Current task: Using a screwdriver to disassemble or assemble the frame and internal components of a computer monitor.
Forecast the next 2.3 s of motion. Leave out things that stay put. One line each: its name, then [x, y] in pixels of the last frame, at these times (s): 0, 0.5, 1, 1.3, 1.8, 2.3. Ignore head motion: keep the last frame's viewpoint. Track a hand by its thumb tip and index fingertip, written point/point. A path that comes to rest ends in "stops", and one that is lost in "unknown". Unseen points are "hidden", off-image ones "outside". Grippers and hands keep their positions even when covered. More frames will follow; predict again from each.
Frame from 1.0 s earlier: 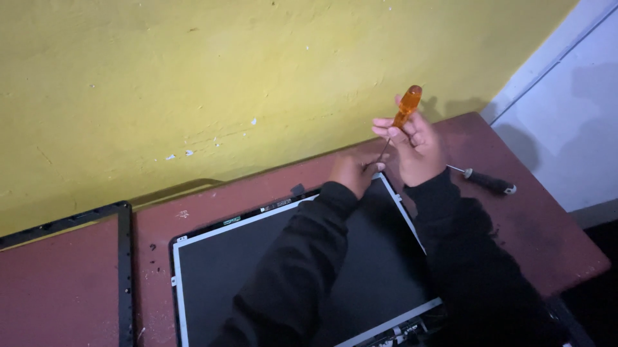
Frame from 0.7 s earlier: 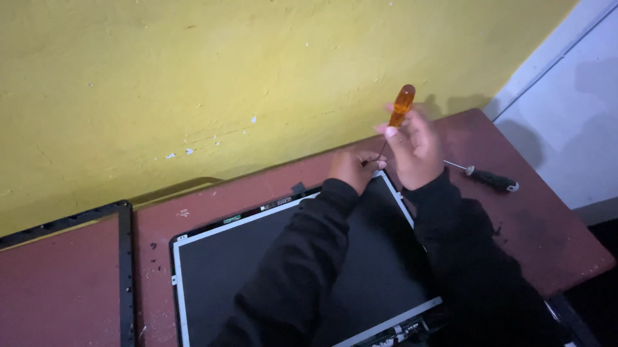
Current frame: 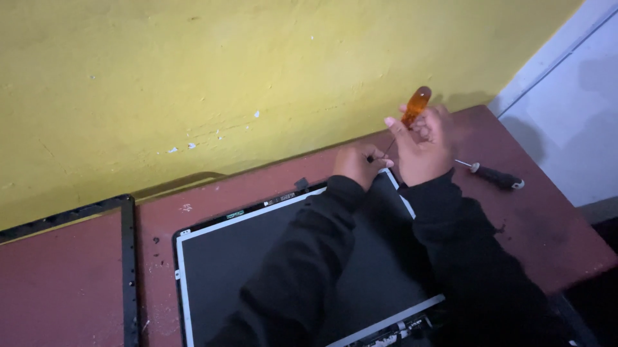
orange-handled screwdriver: [408, 118] [403, 106] [412, 105] [415, 105] [421, 104] [424, 107]
right hand: [386, 123]/[406, 105] [406, 115]/[404, 92] [391, 127]/[386, 118] [392, 128]/[390, 117] [395, 135]/[395, 123] [397, 134]/[395, 130]

